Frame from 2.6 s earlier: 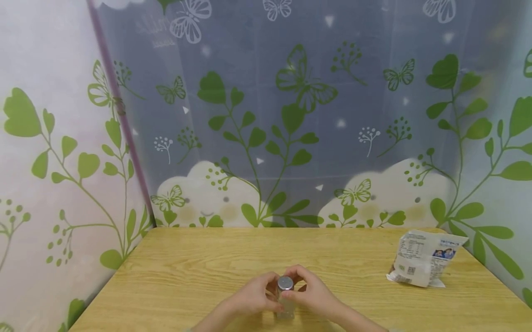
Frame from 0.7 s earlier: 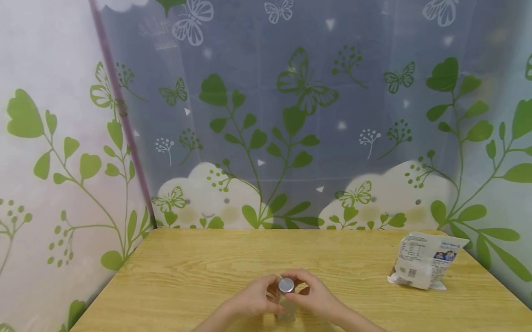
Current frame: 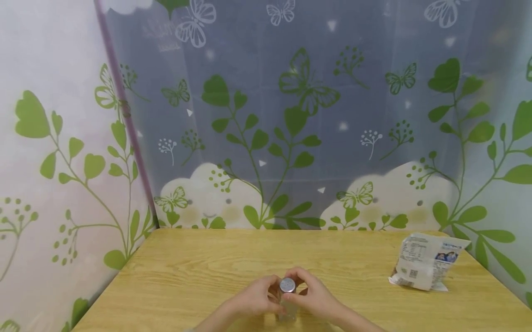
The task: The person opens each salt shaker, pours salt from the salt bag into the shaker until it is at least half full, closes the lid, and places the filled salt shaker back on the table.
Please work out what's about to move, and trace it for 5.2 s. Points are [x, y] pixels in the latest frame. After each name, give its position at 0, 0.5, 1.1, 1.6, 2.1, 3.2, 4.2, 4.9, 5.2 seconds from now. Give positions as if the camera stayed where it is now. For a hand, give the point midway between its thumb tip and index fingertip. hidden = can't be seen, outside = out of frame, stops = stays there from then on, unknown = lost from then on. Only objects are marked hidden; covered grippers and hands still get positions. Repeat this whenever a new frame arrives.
silver metal shaker lid: [288, 285] [287, 286] [288, 285] [291, 282] [298, 280] [322, 298] [324, 300] [319, 307] [315, 309]
right hand: [283, 280] [283, 279] [284, 279] [288, 275] [295, 273] [316, 293] [317, 294] [312, 304] [308, 305]

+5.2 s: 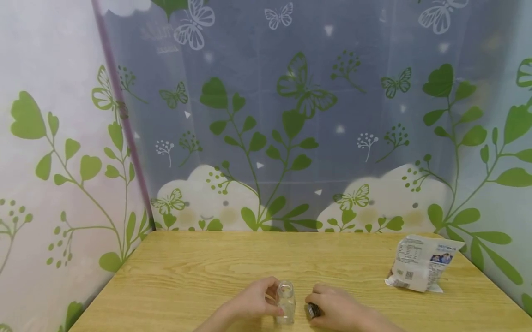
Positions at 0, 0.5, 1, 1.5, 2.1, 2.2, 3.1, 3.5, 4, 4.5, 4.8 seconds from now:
left hand: [283, 295] [284, 295] [287, 275] [308, 239] [352, 221] [358, 220] [398, 233] [412, 247] [409, 253] [402, 251] [395, 243]
right hand: [305, 307] [305, 312] [311, 298] [347, 246] [426, 223] [434, 223] unknown

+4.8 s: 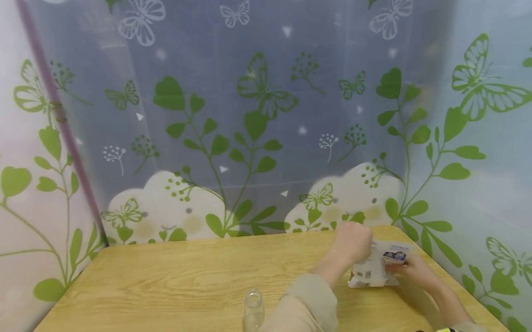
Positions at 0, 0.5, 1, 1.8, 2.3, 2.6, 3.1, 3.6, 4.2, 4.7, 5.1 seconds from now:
white plastic salt bag: [378, 263] [366, 254] [344, 250] [322, 238] [315, 236] [310, 241] [300, 250] [292, 264] [290, 275] stops
left hand: [356, 240] [346, 225] [322, 218] [287, 212] [282, 212] [273, 222] [260, 238] [249, 257] [245, 274] [244, 276] [242, 278]
right hand: [379, 257] [366, 252] [342, 257] [332, 245] [329, 237] [325, 242] [318, 249] [312, 256] [309, 261] [306, 259] [306, 257]

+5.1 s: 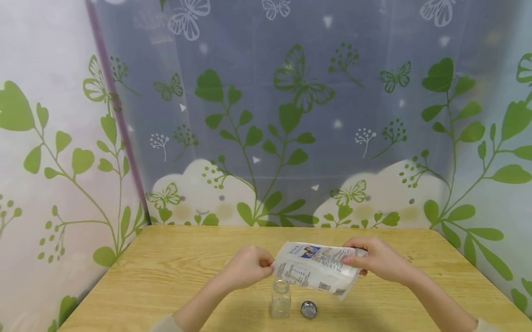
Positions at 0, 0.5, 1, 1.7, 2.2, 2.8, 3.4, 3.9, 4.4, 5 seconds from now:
right hand: [337, 252] [337, 251] [335, 248] [334, 246] [331, 244] [331, 243] stops

